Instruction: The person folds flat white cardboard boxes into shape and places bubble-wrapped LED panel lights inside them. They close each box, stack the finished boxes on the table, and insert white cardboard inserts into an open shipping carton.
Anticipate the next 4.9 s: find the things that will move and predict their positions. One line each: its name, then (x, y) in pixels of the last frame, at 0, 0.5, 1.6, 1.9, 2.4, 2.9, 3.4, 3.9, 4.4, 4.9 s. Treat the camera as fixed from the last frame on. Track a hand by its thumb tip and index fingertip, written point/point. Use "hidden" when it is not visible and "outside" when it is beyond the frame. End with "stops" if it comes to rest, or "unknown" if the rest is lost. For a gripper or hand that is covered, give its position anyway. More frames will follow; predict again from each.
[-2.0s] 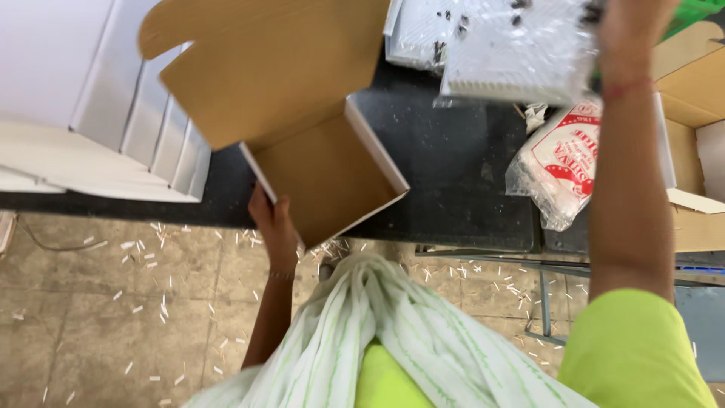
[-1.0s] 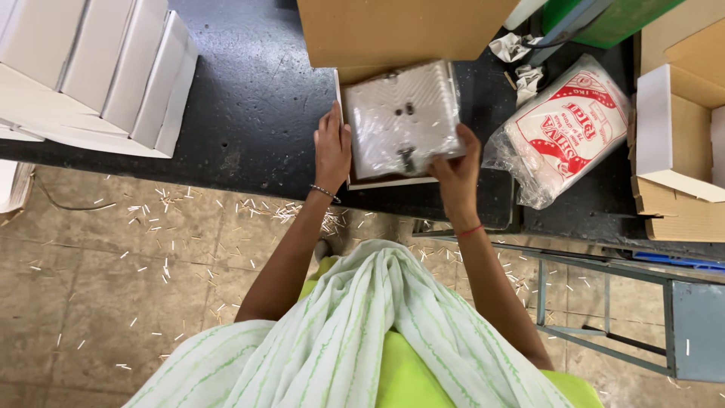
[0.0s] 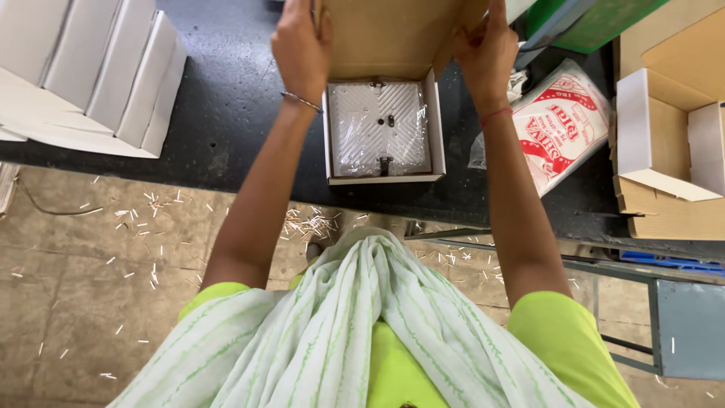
white cardboard box: (382, 122) (385, 130) (382, 47) (385, 42) (388, 43) (386, 42) (387, 56) (369, 124) outside outside
left hand: (332, 9)/outside (322, 140)/(333, 124) (320, 4)/outside outside outside outside (344, 51)/(312, 22) (269, 185)/(232, 149) (223, 186)/(190, 165) (111, 226)/(65, 221)
right hand: (459, 28)/outside (460, 134)/(454, 122) (468, 28)/outside (490, 6)/(491, 10) (473, 7)/(476, 1) (472, 12)/outside (478, 59)/(482, 54) (434, 138)/(419, 138) outside (9, 32)/outside

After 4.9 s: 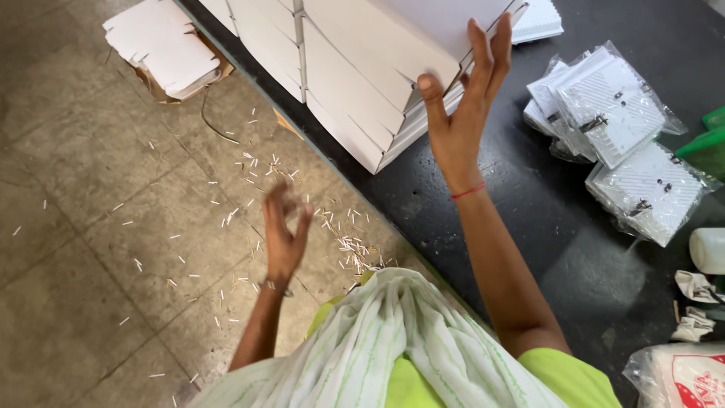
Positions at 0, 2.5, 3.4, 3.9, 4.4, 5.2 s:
white cardboard box: (436, 25) hidden outside outside outside hidden
white cardboard box: hidden outside (460, 264) (408, 266) (449, 244) (543, 257)
wrapped LED panel: (608, 105) (608, 105) (608, 105) (622, 105) (715, 191) (590, 276)
right hand: (421, 81)/(473, 32) outside (634, 261)/(635, 255) (567, 131)/(598, 106) outside (534, 300)/(544, 272)

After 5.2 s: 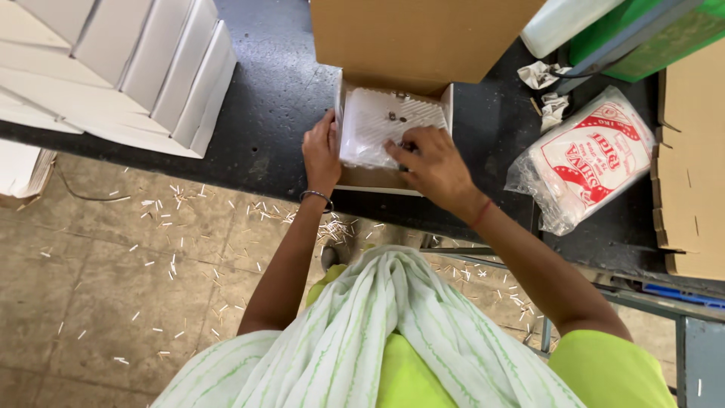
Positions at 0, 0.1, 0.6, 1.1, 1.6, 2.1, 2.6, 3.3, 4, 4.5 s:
white cardboard box: (397, 130) (397, 130) (392, 132) (392, 132) (391, 133) (392, 134) (406, 117) (418, 59) (418, 58) (415, 72)
wrapped LED panel: (393, 128) (392, 130) (392, 143) (392, 143) (392, 143) hidden hidden hidden hidden hidden
left hand: (334, 125)/(333, 111) (335, 125)/(335, 112) (336, 94)/(305, 69) (342, 18)/(324, 8) (327, 115)/(339, 85) (337, 194)/(340, 141) (336, 122)/(312, 45) outside outside (344, 50)/(340, 32)
right hand: (404, 173)/(389, 145) (400, 174)/(383, 149) (445, 124)/(440, 119) (482, 33)/(503, 7) (476, 127)/(467, 105) (432, 205)/(443, 151) (486, 130)/(499, 88) (522, 22)/(520, 11) (511, 32)/(510, 15) (485, 94)/(495, 61)

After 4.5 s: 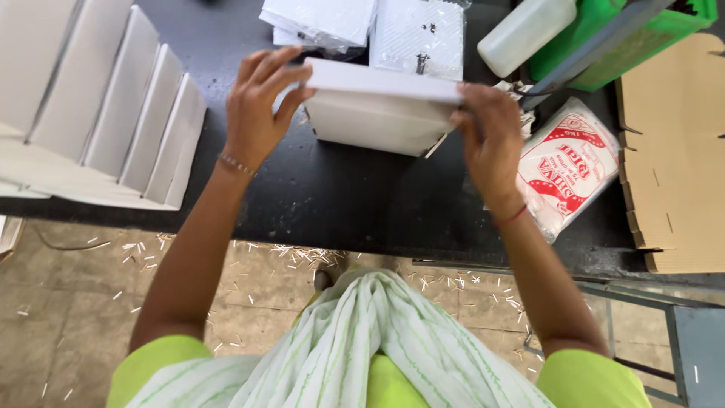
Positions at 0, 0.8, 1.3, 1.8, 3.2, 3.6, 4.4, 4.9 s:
white cardboard box: (383, 108) (387, 109) (395, 108) (401, 129) outside outside hidden hidden
left hand: (314, 90)/(309, 74) (390, 63)/(371, 58) (397, 62)/(381, 61) (392, 103)/(373, 86) (187, 248)/(171, 237) (208, 239)/(199, 223) (371, 238)/(375, 230) (466, 247)/(470, 243)
right hand: (451, 120)/(456, 91) (424, 141)/(413, 151) (321, 117)/(304, 127) (386, 189)/(345, 201) (76, 26)/outside (119, 109)/(117, 28) (531, 245)/(531, 240) (527, 280)/(528, 271)

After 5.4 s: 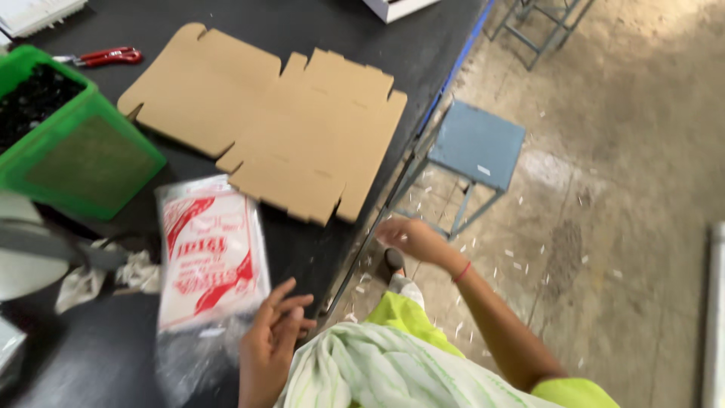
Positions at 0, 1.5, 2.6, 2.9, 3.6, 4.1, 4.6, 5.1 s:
white cardboard box: hidden (382, 0) (191, 274) outside outside outside outside outside
white cardboard box: hidden (367, 45) (292, 200) (240, 205) stops
left hand: (296, 309)/(293, 285) (380, 257)/(371, 249) outside outside outside outside outside outside
right hand: (386, 239)/(376, 232) (419, 62)/(417, 56) (252, 359)/(249, 361) outside outside outside unknown

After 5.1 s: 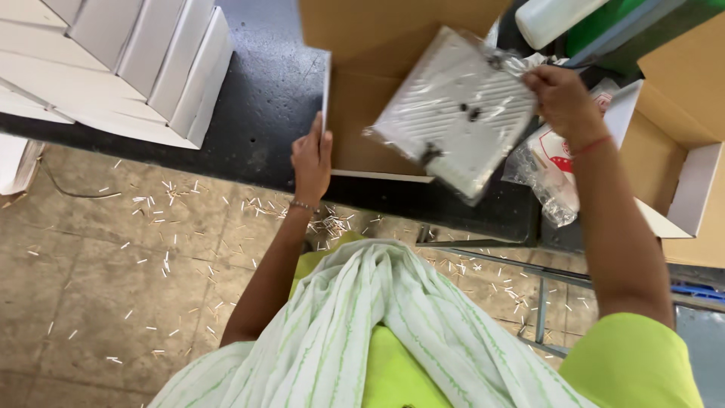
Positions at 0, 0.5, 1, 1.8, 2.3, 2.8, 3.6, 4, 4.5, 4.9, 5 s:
white cardboard box: (385, 113) (386, 116) (387, 115) (385, 119) (382, 121) (379, 134) (402, 55) (392, 75) (380, 127) (399, 50) (399, 49)
wrapped LED panel: (455, 113) (383, 103) (364, 103) (364, 103) (364, 103) hidden hidden hidden hidden hidden hidden
left hand: (330, 130)/(319, 110) (328, 123)/(328, 107) (324, 89)/(312, 69) outside (346, 57)/(353, 22) (318, 189)/(330, 136) (351, 61)/(342, 13) (334, 121)/(339, 66) (316, 151)/(315, 114) outside outside
right hand: (525, 74)/(518, 82) (438, 49)/(431, 46) (477, 54)/(475, 42) (495, 23)/(520, 17) (473, 109)/(481, 75) (411, 210)/(427, 157) (453, 81)/(481, 44) (415, 148)/(437, 97) (433, 178)/(445, 146) (493, 33)/(506, 18) (505, 36)/(509, 23)

